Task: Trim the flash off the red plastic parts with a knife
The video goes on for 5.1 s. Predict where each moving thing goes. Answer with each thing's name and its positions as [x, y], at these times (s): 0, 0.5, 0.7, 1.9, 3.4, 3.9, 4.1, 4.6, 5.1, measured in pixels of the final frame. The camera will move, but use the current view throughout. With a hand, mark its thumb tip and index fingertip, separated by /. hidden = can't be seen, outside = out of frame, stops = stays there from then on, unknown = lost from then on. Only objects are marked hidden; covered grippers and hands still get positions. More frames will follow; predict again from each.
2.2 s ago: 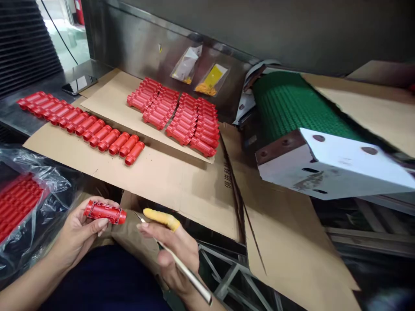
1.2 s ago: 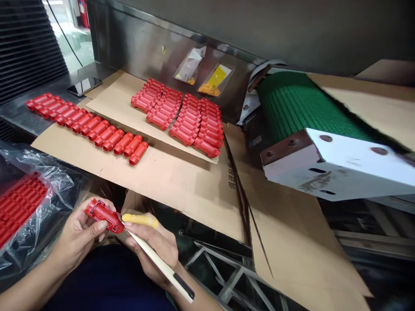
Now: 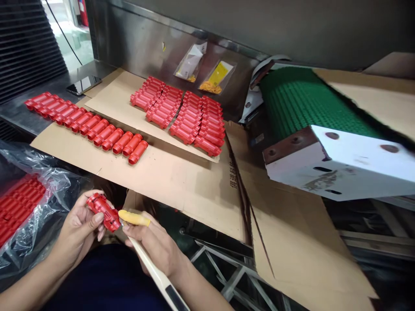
cream utility knife: [156, 272] [157, 222] [153, 214] [162, 260] [164, 243] [168, 242] [168, 241] [170, 252] [169, 253]
red plastic tube part: [104, 212] [111, 220] [110, 217] [109, 217] [114, 222] [119, 234] [119, 233] stops
left hand: [106, 211]/[103, 196] [110, 215]/[112, 194] [111, 218]/[110, 194] [108, 216]/[104, 195] [113, 220]/[109, 205] [116, 227]/[117, 210] [117, 227]/[118, 211] [114, 222]/[115, 205] [116, 225]/[117, 208]
right hand: [129, 238]/[121, 232] [134, 218]/[131, 215] [136, 210]/[134, 208] [130, 239]/[125, 232] [137, 226]/[130, 223] [135, 226]/[130, 222] [136, 225]/[130, 222] [136, 231]/[132, 223] [135, 231]/[131, 224]

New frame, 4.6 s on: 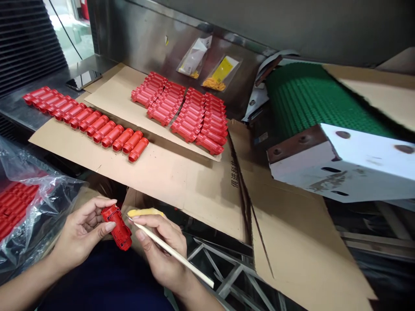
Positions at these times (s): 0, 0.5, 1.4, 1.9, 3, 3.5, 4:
cream utility knife: [171, 251] [170, 252] [155, 270] [183, 257] [144, 274] [196, 239] [146, 223]
red plastic tube part: [117, 227] [118, 228] [120, 233] [118, 229] [117, 220] [122, 220] [123, 221]
right hand: [137, 229]/[133, 222] [135, 229]/[131, 222] [137, 240]/[129, 230] [176, 254]/[161, 254] [133, 229]/[125, 217] [168, 215]/[154, 217] [135, 214]/[125, 236]

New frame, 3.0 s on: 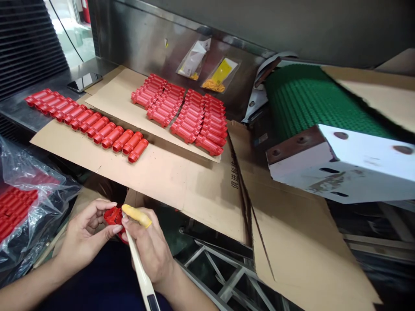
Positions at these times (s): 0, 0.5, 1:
cream utility knife: [141, 275] [194, 239] [144, 223]
left hand: [119, 222]/[116, 206] [114, 214]/[114, 197] [115, 216]/[115, 198]
right hand: [131, 230]/[123, 217] [166, 215]/[152, 218] [133, 215]/[123, 237]

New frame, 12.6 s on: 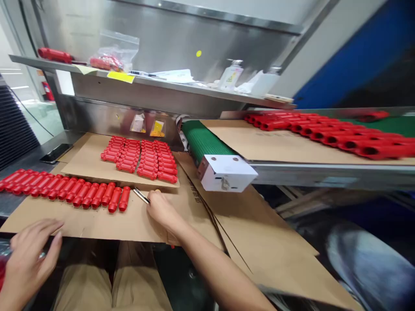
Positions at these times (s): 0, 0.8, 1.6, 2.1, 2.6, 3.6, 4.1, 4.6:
cream utility knife: [144, 198] [163, 219] [170, 205] [150, 243] [153, 276] [150, 287] [148, 303] [147, 307]
red plastic tube part: [109, 158] [109, 158] [111, 156] [110, 262] [113, 284] [106, 285] [103, 288] [104, 300]
left hand: [62, 243]/[68, 222] [112, 205]/[116, 189] [116, 152]/[114, 150] [111, 266]/[111, 265] [99, 274]/[94, 297] [108, 290]/[96, 273] [107, 278]/[97, 280] [110, 291]/[111, 282]
right hand: [147, 201]/[147, 202] [154, 221]/[155, 216] [150, 202]/[145, 206] [127, 247]/[129, 259] [129, 274]/[132, 293] [123, 288]/[123, 297] [118, 296]/[118, 309] [115, 303]/outside

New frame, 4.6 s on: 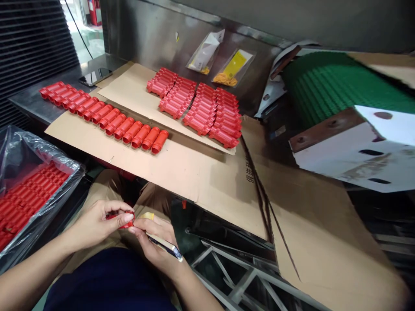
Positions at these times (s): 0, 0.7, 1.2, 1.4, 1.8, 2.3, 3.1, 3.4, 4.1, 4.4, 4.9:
cream utility knife: [162, 244] [145, 222] [163, 262] [162, 262] [156, 269] [156, 269] [161, 291] [167, 258] [160, 266] [162, 266] [171, 247]
red plastic tube part: [123, 219] [117, 212] [111, 206] [111, 207] [115, 215] [115, 215] [116, 217] [114, 207] [110, 208] [110, 208] [117, 211]
left hand: [130, 216]/[131, 210] [120, 214]/[114, 193] [111, 197]/[111, 189] [111, 197]/[113, 189] [121, 200]/[130, 199] [121, 200]/[130, 199] [122, 204]/[131, 203] [113, 200]/[109, 192] [109, 207]/[101, 200] [109, 207]/[101, 200] [116, 206]/[110, 197]
right hand: [132, 226]/[130, 232] [121, 217]/[124, 233] [130, 242]/[123, 232] [128, 238]/[121, 230] [119, 245]/[110, 240] [122, 245]/[111, 243] [118, 276]/[116, 277] [137, 230]/[134, 225] [137, 233]/[131, 227] [136, 232]/[133, 228] [136, 224]/[136, 223]

